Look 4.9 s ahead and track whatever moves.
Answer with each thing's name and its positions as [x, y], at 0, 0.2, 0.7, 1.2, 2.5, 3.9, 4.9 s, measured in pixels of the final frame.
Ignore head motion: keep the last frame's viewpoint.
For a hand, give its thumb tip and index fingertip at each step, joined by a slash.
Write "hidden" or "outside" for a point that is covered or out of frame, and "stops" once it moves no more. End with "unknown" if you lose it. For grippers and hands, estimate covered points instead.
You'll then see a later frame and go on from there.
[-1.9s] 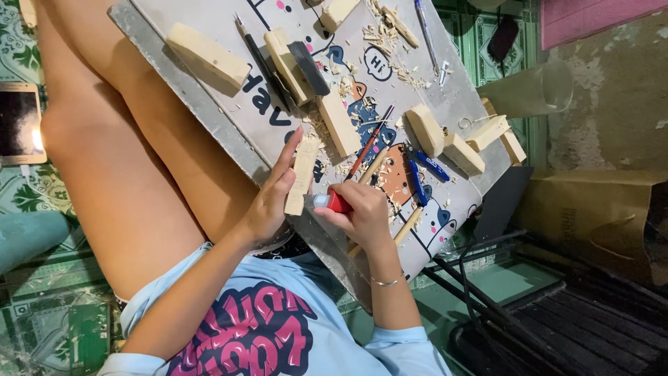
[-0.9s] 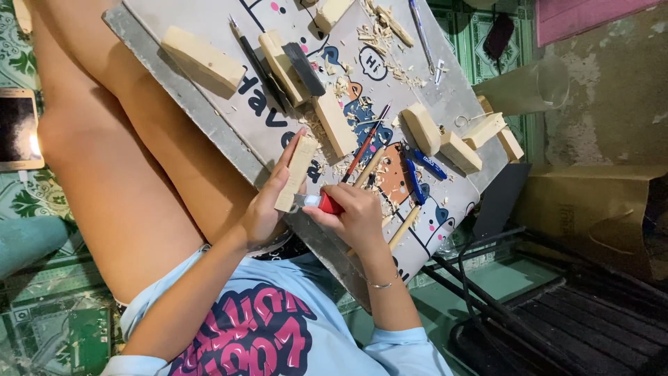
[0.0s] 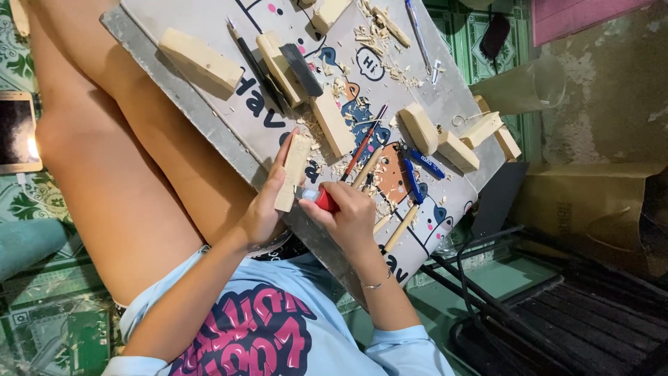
pale wooden block: [292, 172] [294, 174] [296, 176] [296, 178] [303, 185] [309, 194] [304, 178]
red-handled utility knife: [323, 198] [323, 195] [326, 193] [326, 193] [333, 189] [360, 176] [352, 193]
left hand: [283, 171]/[295, 131] [282, 173]/[295, 132] [287, 176]/[300, 135] [288, 178]/[301, 136] [292, 183]/[307, 144] [300, 193]/[314, 152] [306, 190]/[301, 160]
right hand: [300, 205]/[319, 191] [302, 199]/[321, 188] [306, 196]/[324, 186] [306, 196]/[326, 186] [314, 193]/[332, 183] [348, 173]/[351, 171] [327, 201]/[346, 183]

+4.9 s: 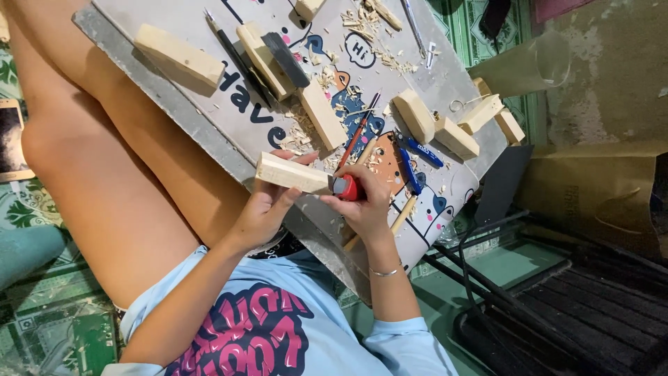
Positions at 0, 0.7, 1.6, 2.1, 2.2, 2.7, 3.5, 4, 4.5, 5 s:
pale wooden block: [293, 174] [292, 172] [285, 175] [284, 176] [283, 176] [283, 175] [282, 171] stops
red-handled utility knife: [345, 187] [345, 183] [331, 193] [319, 200] [317, 200] [317, 200] [314, 198] [313, 195] stops
left hand: [295, 187]/[289, 156] [297, 185]/[288, 159] [271, 172]/[280, 137] [268, 176]/[284, 140] [268, 176]/[282, 139] [265, 174]/[281, 137] [266, 171]/[282, 138] stops
right hand: [320, 197]/[338, 177] [320, 186]/[336, 174] [313, 201]/[328, 187] [299, 210]/[316, 194] [298, 212]/[315, 194] [298, 212]/[313, 195] [297, 209]/[313, 192] [293, 205]/[314, 190] [292, 200]/[314, 187] [291, 198]/[313, 186]

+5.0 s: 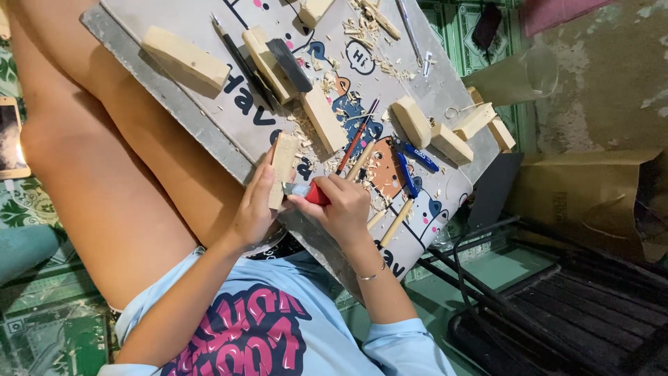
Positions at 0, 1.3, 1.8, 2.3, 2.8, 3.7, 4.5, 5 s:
pale wooden block: [282, 170] [290, 180] [298, 188] [291, 185] [285, 182] [294, 181] [289, 172] [301, 151]
red-handled utility knife: [312, 192] [325, 183] [351, 171] [327, 189] [328, 188] [337, 183] [334, 192] [336, 190]
left hand: [265, 170]/[283, 141] [279, 175]/[296, 142] [281, 183]/[303, 153] [278, 183]/[290, 150] [271, 178]/[286, 145] [288, 189]/[293, 159] [280, 176]/[266, 133] [288, 150]/[284, 107]
right hand: [292, 199]/[314, 188] [303, 187]/[325, 179] [338, 168]/[343, 168] [307, 196]/[326, 186] [310, 194]/[326, 185] [320, 189]/[333, 179] [318, 198]/[327, 189] [337, 190]/[329, 186]

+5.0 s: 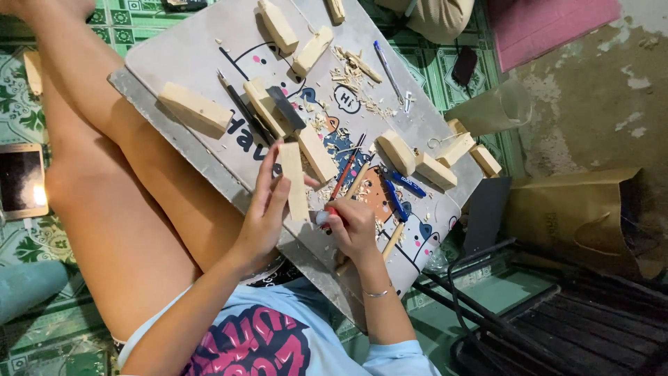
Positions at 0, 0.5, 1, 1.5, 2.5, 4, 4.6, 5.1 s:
pale wooden block: [293, 181] [296, 183] [297, 184] [297, 184] [299, 186] [288, 200] [271, 198] [282, 196]
red-handled utility knife: [328, 216] [329, 215] [334, 209] [338, 209] [337, 210] [346, 207] [348, 208] [337, 207]
left hand: [281, 180]/[278, 144] [299, 191]/[274, 149] [302, 191]/[280, 152] [299, 191]/[278, 153] [311, 200]/[304, 173] [283, 189]/[293, 162] [262, 190]/[265, 162] [273, 187]/[277, 157]
right hand: [328, 215]/[322, 213] [313, 220]/[330, 197] [325, 208]/[325, 186] [318, 204]/[328, 186] [317, 205]/[324, 191] [335, 200]/[334, 195] [336, 200]/[333, 196] [327, 211]/[338, 192]

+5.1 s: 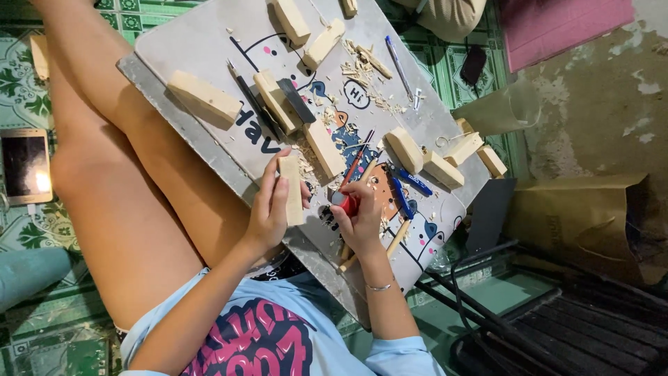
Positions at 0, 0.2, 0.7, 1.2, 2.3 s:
red-handled utility knife: [344, 203] [341, 203] [336, 203] [334, 203] [328, 220]
right hand: [334, 207]/[346, 187] [330, 208]/[343, 191] [322, 209]/[334, 191] [322, 209]/[332, 190] [307, 228]/[324, 218]

